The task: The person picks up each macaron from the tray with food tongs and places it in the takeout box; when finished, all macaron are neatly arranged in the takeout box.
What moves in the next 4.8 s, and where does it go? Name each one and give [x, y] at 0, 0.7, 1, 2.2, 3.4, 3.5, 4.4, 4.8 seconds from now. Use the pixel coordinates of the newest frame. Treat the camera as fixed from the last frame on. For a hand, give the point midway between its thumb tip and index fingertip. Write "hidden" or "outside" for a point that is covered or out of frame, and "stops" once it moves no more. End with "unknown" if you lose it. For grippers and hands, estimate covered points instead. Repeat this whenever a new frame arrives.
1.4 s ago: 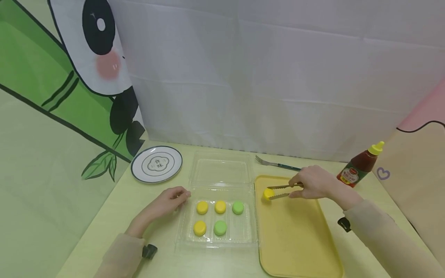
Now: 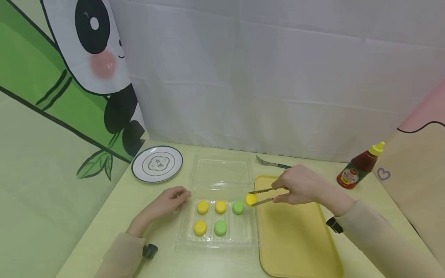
yellow macaron: [251, 200] [242, 214] [240, 220] [239, 227] stops
metal food tongs: [274, 194] [264, 206] [261, 211] [260, 218] [259, 218] [259, 218] [261, 213] [267, 204]
right hand: [270, 198] [261, 209] [258, 214] [256, 220] [257, 222] [256, 222] [255, 215] [259, 206]

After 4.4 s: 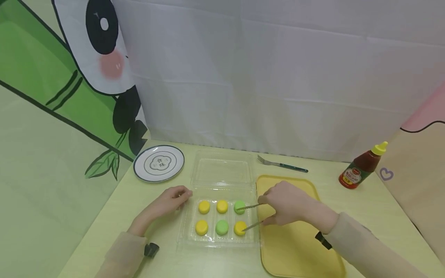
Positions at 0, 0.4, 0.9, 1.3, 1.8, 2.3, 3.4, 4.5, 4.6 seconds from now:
metal food tongs: [263, 213] [269, 204] [290, 191] [308, 190] [330, 193] [345, 208] [350, 223] stops
right hand: [257, 214] [261, 206] [283, 196] [299, 195] [318, 195] [329, 202] [336, 215] stops

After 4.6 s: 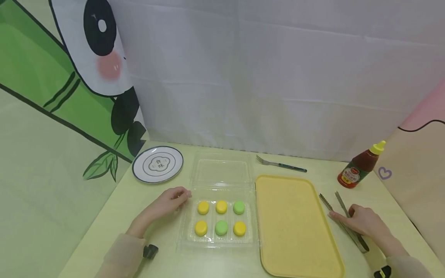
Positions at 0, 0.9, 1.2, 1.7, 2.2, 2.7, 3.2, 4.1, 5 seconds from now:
left hand: [184, 196] [181, 191] [179, 187] [179, 166] [184, 168] [187, 169] [185, 164] [181, 155] [178, 171]
right hand: [334, 214] [318, 190] [300, 179] [269, 167] [253, 168] [248, 169] [248, 164] [253, 161] [257, 176]

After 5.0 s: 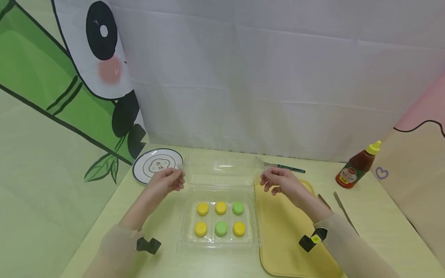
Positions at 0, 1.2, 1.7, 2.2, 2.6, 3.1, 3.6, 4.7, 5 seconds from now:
clear plastic hinged takeout box: [221, 207] [220, 214] stops
left hand: [178, 173] [177, 202] [179, 206] [177, 209] [176, 215] [176, 221] [176, 222] [176, 245] [174, 246]
right hand: [256, 177] [255, 205] [254, 212] [254, 215] [254, 220] [253, 223] [252, 223] [254, 246] [254, 248]

